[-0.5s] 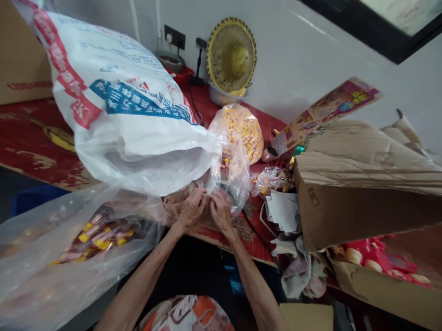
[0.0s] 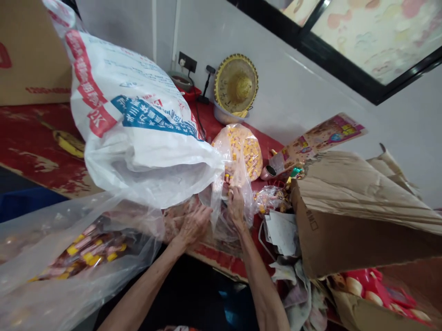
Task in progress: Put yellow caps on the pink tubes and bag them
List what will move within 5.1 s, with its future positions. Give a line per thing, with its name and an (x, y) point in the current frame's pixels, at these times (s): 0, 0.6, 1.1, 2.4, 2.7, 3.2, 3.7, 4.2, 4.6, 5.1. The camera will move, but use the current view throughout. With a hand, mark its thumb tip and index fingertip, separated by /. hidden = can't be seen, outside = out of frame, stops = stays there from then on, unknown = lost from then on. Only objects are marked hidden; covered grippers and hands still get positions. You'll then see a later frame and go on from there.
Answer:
bunch of pink tubes with yellow caps: hidden hidden hidden hidden (180, 200) (193, 212) (207, 224) (204, 229) (195, 217) (200, 227)
pink tube with yellow cap: hidden (231, 191) hidden (214, 215) (215, 214) (217, 218) (218, 219) (220, 218) (216, 220) (217, 223)
left hand: (204, 214)/(209, 215) (204, 211)/(208, 207) (205, 206)/(209, 204) (177, 177)/(180, 174) (190, 186)/(185, 183) (213, 216)/(212, 213) (223, 215)/(215, 213) (216, 215)/(211, 211) (207, 202)/(199, 199) (209, 212)/(205, 207)
right hand: (231, 191)/(225, 188) (233, 189)/(228, 188) (226, 202)/(222, 200) (216, 215)/(211, 211) (215, 212)/(209, 212) (219, 223)/(218, 212) (222, 223)/(217, 217) (220, 221)/(222, 210) (216, 220)/(213, 215) (217, 222)/(213, 218)

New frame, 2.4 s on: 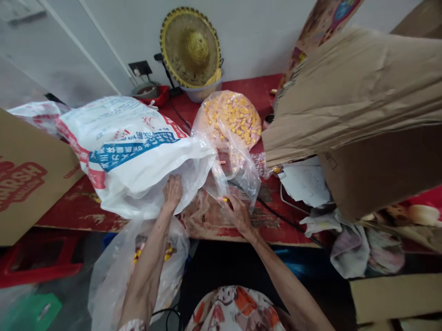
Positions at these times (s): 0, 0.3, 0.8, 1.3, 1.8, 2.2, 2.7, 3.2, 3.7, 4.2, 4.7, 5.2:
bunch of pink tubes with yellow caps: hidden (186, 202) (201, 207) (217, 212) (217, 217) (205, 210) (213, 216) (222, 223) (210, 206) (213, 221) (207, 212) (201, 202)
pink tube with yellow cap: (224, 200) (224, 199) (228, 201) (229, 202) (230, 200) (229, 203) (230, 205) (231, 208) (232, 207) (233, 209) hidden hidden
left hand: (179, 184)/(181, 179) (187, 187)/(185, 186) (221, 202)/(220, 199) (228, 198)/(223, 198) (222, 200)/(218, 198) (207, 193)/(204, 193) (215, 200)/(212, 197) (222, 202)/(218, 199) (209, 196)/(204, 191) (217, 199)/(213, 201) (217, 203)/(215, 203) (205, 193)/(201, 194)
right hand: (224, 199)/(220, 198) (222, 198)/(219, 199) (232, 205)/(226, 195) (235, 203)/(227, 200) (232, 202)/(229, 192) (228, 203)/(224, 200) (229, 204)/(224, 202) (227, 208)/(225, 201) (231, 207)/(226, 200) (230, 208)/(227, 198) (229, 209)/(224, 195) (229, 208)/(222, 204)

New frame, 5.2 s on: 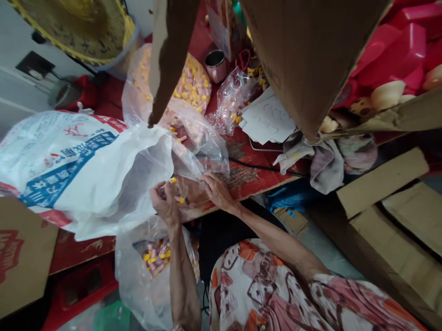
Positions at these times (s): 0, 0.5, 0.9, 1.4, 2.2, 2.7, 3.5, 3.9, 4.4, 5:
bunch of pink tubes with yellow caps: (173, 192) (188, 193) (188, 190) (185, 194) (187, 189) (184, 193) (188, 188) (181, 190) (179, 190) (191, 193)
left hand: (172, 182)/(170, 184) (190, 180)/(185, 181) (192, 183)/(189, 184) (188, 185)/(185, 185) (191, 181)/(189, 182) (185, 186)/(183, 185) (192, 182)/(191, 183) (187, 182)/(184, 182) (184, 184)/(181, 185) (184, 181)/(186, 186)

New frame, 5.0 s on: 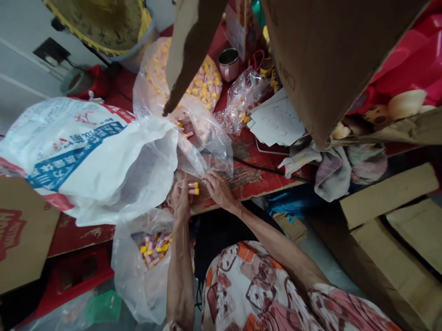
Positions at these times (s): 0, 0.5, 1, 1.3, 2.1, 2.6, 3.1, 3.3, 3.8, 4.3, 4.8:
bunch of pink tubes with yellow caps: (193, 188) (190, 188) (187, 188) (192, 188) (193, 187) (191, 186) (189, 188) (188, 188) (190, 186) (191, 184) (182, 183)
left hand: (186, 176)/(188, 181) (190, 181)/(189, 182) (192, 180)/(190, 180) (197, 181)/(194, 181) (196, 181)/(194, 181) (197, 179)/(194, 180) (195, 181)/(191, 183) (193, 180)/(189, 181) (191, 179)/(188, 179) (194, 178)/(192, 179) (182, 180)/(185, 179)
right hand: (207, 180)/(199, 180) (207, 180)/(198, 180) (206, 180)/(198, 180) (207, 180)/(199, 180) (207, 180)/(199, 180) (208, 180)/(199, 179) (207, 180)/(198, 180) (207, 180)/(199, 180) (208, 180)/(198, 179) (204, 182)/(197, 183) (203, 160)/(198, 159)

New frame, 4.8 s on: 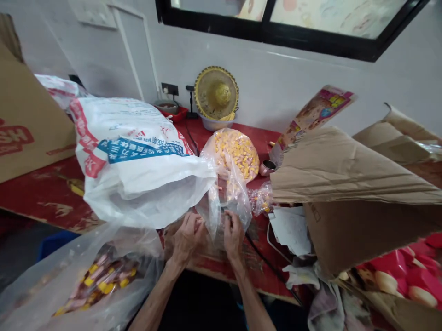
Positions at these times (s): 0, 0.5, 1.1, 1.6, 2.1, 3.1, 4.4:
bunch of pink tubes with yellow caps: (197, 223) (198, 228) (186, 225) (198, 226) (195, 226) (196, 225) (195, 229)
left hand: (200, 221)/(201, 221) (200, 223)/(201, 225) (188, 221)/(185, 219) (196, 223)/(195, 221) (197, 227)/(197, 221) stops
right hand: (228, 217)/(222, 212) (217, 190)/(212, 188) (210, 223)/(209, 223) (207, 222)/(207, 224) (214, 223)/(212, 223) (209, 223)/(208, 223) (208, 224)/(206, 224)

